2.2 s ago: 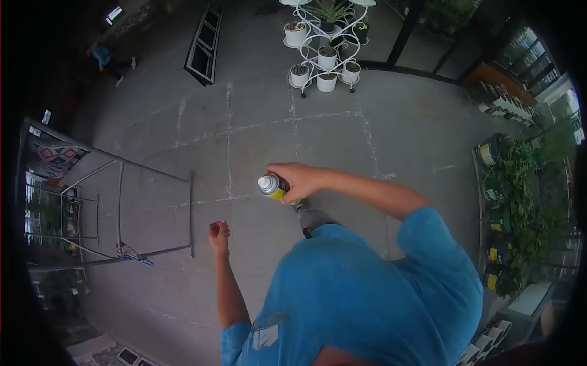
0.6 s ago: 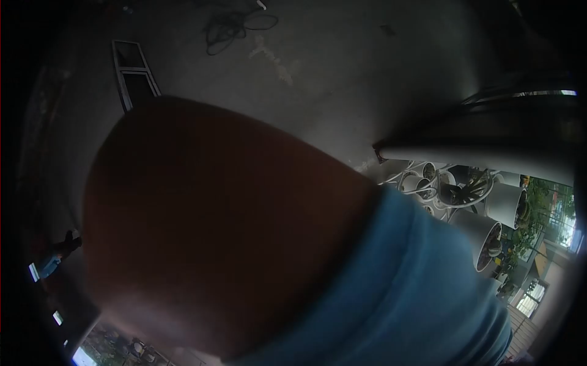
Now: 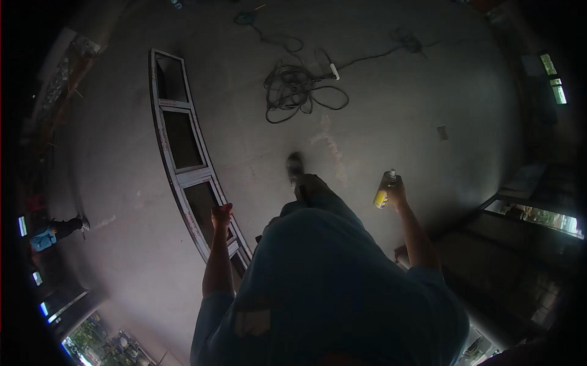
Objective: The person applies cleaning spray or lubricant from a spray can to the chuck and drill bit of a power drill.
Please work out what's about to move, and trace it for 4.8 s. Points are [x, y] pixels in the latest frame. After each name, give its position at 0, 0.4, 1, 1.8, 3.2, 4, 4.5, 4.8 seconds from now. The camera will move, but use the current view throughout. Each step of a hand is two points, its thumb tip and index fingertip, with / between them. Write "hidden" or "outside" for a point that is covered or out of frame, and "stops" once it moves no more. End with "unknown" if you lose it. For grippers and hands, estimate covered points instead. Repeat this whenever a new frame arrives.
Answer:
yellow and blue spray can: [384, 190] [276, 23] outside outside [241, 4] stops
red plastic cap: [222, 212] [214, 151] [209, 6] [246, 49] [242, 27] stops
left hand: [231, 205]/[226, 209] [217, 131]/[216, 138] outside [244, 39]/[241, 41] [245, 9]/[242, 12] stops
right hand: [379, 190]/[389, 178] [275, 23]/[274, 16] outside outside [240, 6]/[231, 8] stops

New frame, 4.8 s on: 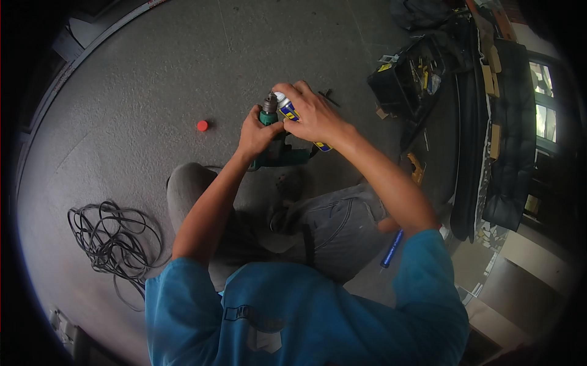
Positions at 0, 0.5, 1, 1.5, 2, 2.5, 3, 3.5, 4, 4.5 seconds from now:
yellow and blue spray can: [294, 115] [295, 113] [309, 119] [309, 120] [309, 118] [309, 117] [310, 117] [297, 116] [294, 116] [310, 121]
right hand: [290, 121]/[279, 90] [290, 118]/[280, 87] [301, 122]/[290, 91] [301, 124]/[289, 92] [301, 123]/[289, 91] [305, 124]/[290, 93] [307, 123]/[292, 94] [299, 123]/[285, 94] [298, 120]/[283, 94] [295, 114]/[296, 83]

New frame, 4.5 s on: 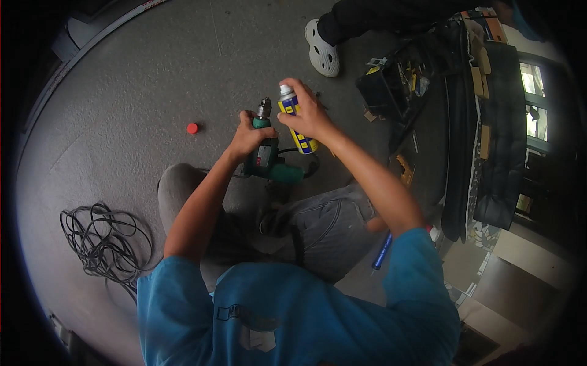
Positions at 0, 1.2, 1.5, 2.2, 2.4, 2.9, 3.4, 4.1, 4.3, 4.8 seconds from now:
yellow and blue spray can: [297, 123] [286, 117] [290, 116] [290, 117] [289, 117] [290, 115] [281, 121] [295, 114] [271, 98] [236, 88]
green corded power drill: [262, 153] [262, 135] [262, 135] [263, 133] [263, 134] [262, 133] [262, 136] [257, 143] [254, 148] [243, 155]
left hand: [273, 132]/[256, 117] [268, 133]/[251, 105] [270, 133]/[252, 105] [270, 132]/[254, 105] [270, 133]/[253, 105] [270, 132]/[252, 104] [268, 130]/[250, 105] [265, 129]/[248, 112] [264, 133]/[251, 127] [248, 134]/[244, 135]
right hand: [283, 116]/[284, 85] [286, 125]/[267, 98] [290, 124]/[272, 95] [291, 126]/[274, 100] [291, 126]/[274, 100] [291, 124]/[274, 95] [283, 127]/[268, 103] [285, 111]/[293, 74] [267, 100]/[273, 70] [238, 98]/[243, 69]

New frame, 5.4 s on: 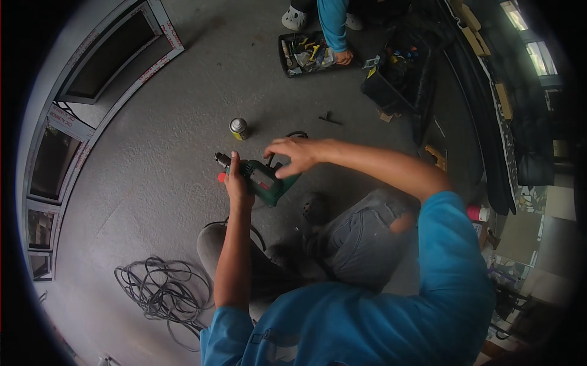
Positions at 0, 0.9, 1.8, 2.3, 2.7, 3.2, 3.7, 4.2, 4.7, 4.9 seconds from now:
green corded power drill: [260, 179] [254, 211] [257, 217] [253, 220] [252, 224] [257, 220] [254, 220] [247, 221] [246, 217] [241, 214]
left hand: [233, 153]/[245, 160] [213, 173]/[220, 187] [223, 187]/[223, 191] [219, 191]/[216, 198] [216, 195]/[214, 203] [222, 192]/[221, 201] [218, 197]/[217, 206] [209, 201]/[207, 212] [207, 190]/[203, 203] [200, 187]/[198, 200]
right hand: [284, 174]/[265, 154] [294, 200]/[273, 190] [286, 210]/[267, 198] [282, 215]/[260, 197] [281, 221]/[258, 203] [285, 208]/[265, 196] [284, 208]/[265, 196] [273, 210]/[251, 195] [264, 214]/[249, 190] [261, 209]/[246, 186]

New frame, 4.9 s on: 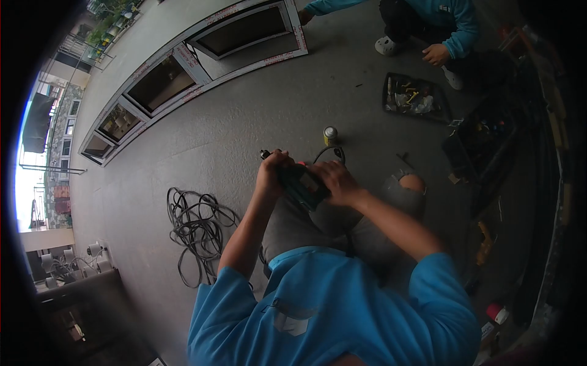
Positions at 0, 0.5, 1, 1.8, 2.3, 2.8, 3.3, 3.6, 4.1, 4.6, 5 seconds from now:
green corded power drill: [301, 184] [304, 184] [304, 187] [303, 183] [301, 185] [296, 189] [280, 192] [273, 182] [258, 184] [263, 187] [266, 191]
left hand: [283, 152]/[278, 159] [292, 152]/[285, 159] [287, 152]/[285, 158] [289, 155]/[282, 162] [286, 159]/[281, 166] [274, 154]/[284, 155] [268, 187]/[267, 178] [244, 139]/[261, 144] [234, 139]/[240, 155] [249, 147]/[243, 157] [248, 150]/[242, 159]
right hand: [316, 190]/[313, 169] [317, 190]/[312, 169] [316, 194]/[313, 169] [318, 188]/[317, 171] [317, 193]/[311, 173] [312, 202]/[308, 183] [297, 220]/[294, 192] [286, 210]/[290, 177] [272, 207]/[274, 178] [278, 209]/[276, 183] [275, 220]/[275, 181]

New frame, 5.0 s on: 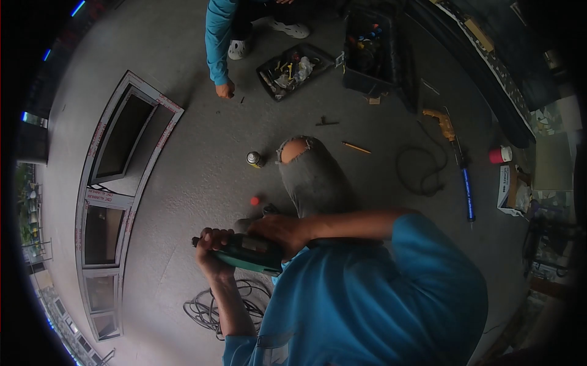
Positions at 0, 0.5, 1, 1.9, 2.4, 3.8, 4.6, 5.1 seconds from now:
green corded power drill: [249, 253] [265, 241] [266, 223] [255, 221] [257, 228] [257, 224] stops
left hand: [208, 238]/[210, 246] [229, 224]/[227, 234] [225, 205]/[229, 212] [213, 227]/[232, 203] [237, 218]/[242, 216] [233, 211]/[236, 217] [233, 210]/[240, 212] [232, 212]/[239, 213]
right hand: [276, 264]/[247, 238] [282, 246]/[271, 229] [284, 238]/[266, 216] [277, 226]/[265, 215] [271, 228]/[254, 213] [274, 226]/[258, 209] [273, 222]/[256, 206] [276, 223]/[258, 212]

